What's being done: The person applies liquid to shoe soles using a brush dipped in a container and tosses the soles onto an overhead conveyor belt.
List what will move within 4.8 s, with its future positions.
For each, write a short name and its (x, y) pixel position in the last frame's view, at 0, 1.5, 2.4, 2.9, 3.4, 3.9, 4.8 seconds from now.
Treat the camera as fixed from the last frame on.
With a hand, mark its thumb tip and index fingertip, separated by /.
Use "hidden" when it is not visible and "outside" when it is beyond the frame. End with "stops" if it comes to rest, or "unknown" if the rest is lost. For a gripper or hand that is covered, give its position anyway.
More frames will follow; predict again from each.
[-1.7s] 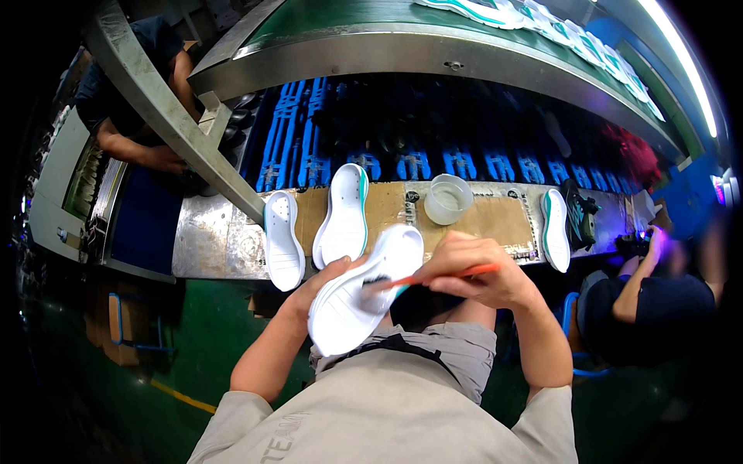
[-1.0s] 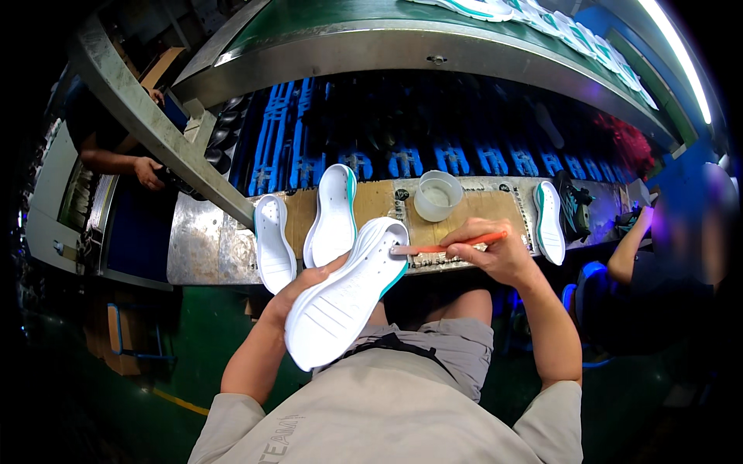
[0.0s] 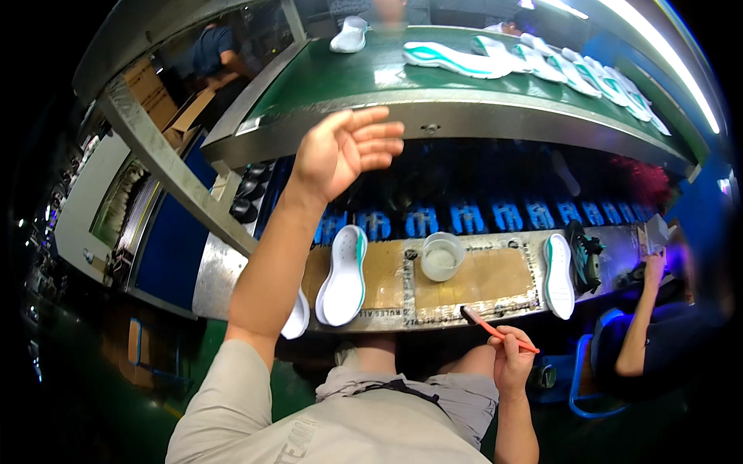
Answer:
orange-handled brush: (497, 332) (430, 274) (401, 335) (395, 344) (397, 306) (474, 308) (451, 256)
white and teal shoe sole: (297, 313) (283, 328) (328, 299) (315, 280) (339, 298) (310, 42) (337, 47)
left hand: (345, 111)/(382, 113) (259, 314)/(313, 311) (302, 314)/(338, 270) (311, 318)/(307, 253) (328, 322)/(332, 278) (277, 62)/(330, 55) (345, 285)/(341, 280)
right hand: (508, 335)/(503, 328) (435, 280)/(428, 271) (404, 343)/(400, 334) (397, 341)/(388, 344) (414, 302)/(398, 303) (494, 312)/(481, 307) (450, 251)/(456, 251)

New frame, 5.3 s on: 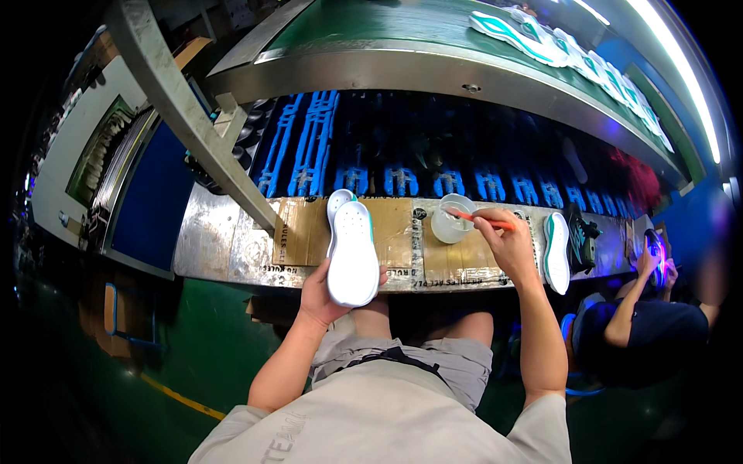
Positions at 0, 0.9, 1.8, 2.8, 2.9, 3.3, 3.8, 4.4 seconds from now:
orange-handled brush: (476, 219) (425, 298) (432, 280) (521, 285) (522, 292) (503, 299) (477, 237) (473, 210)
white and teal shoe sole: (353, 254) (345, 223) (361, 320) (398, 242) (403, 84) outside outside hidden
white and teal shoe sole: (337, 212) (337, 212) (337, 212) (337, 212) (337, 212) (337, 212) (344, 237) (351, 246)
left hand: (324, 254)/(366, 250) (361, 283)/(347, 203) (343, 281)/(385, 315) (355, 185)/(412, 203) (352, 55)/(424, 69) (376, 126)/(369, 125) (345, 250)/(336, 240) (330, 258)/(363, 242)
right hand: (476, 223)/(475, 219) (428, 292)/(418, 294) (439, 290)/(428, 277) (533, 289)/(525, 282) (533, 296)/(526, 289) (512, 299)/(505, 293) (480, 238)/(480, 234) (469, 210)/(473, 210)

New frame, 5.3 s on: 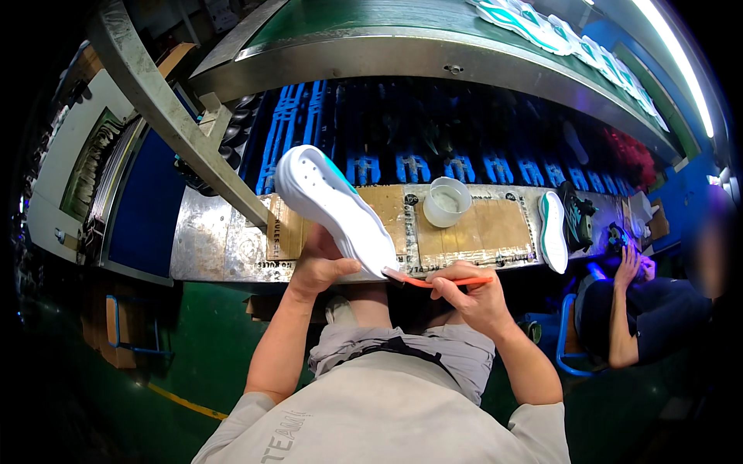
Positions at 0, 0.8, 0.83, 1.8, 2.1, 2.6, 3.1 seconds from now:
orange-handled brush: (435, 283) (426, 278) (423, 281) (468, 231) (509, 213) (489, 211) (492, 219)
white and teal shoe sole: (337, 212) (361, 288) (361, 293) (374, 270) (375, 274) outside outside
left hand: (359, 270)/(350, 199) (331, 264)/(380, 273) (332, 264)/(384, 278) (348, 283)/(373, 236) (336, 252)/(387, 264) outside (354, 28)/(337, 24)
right hand: (434, 285)/(430, 281) (430, 290)/(420, 273) (428, 293)/(416, 277) (477, 226)/(468, 226) (503, 217)/(502, 209) (482, 225)/(483, 220) (487, 225)/(492, 210)

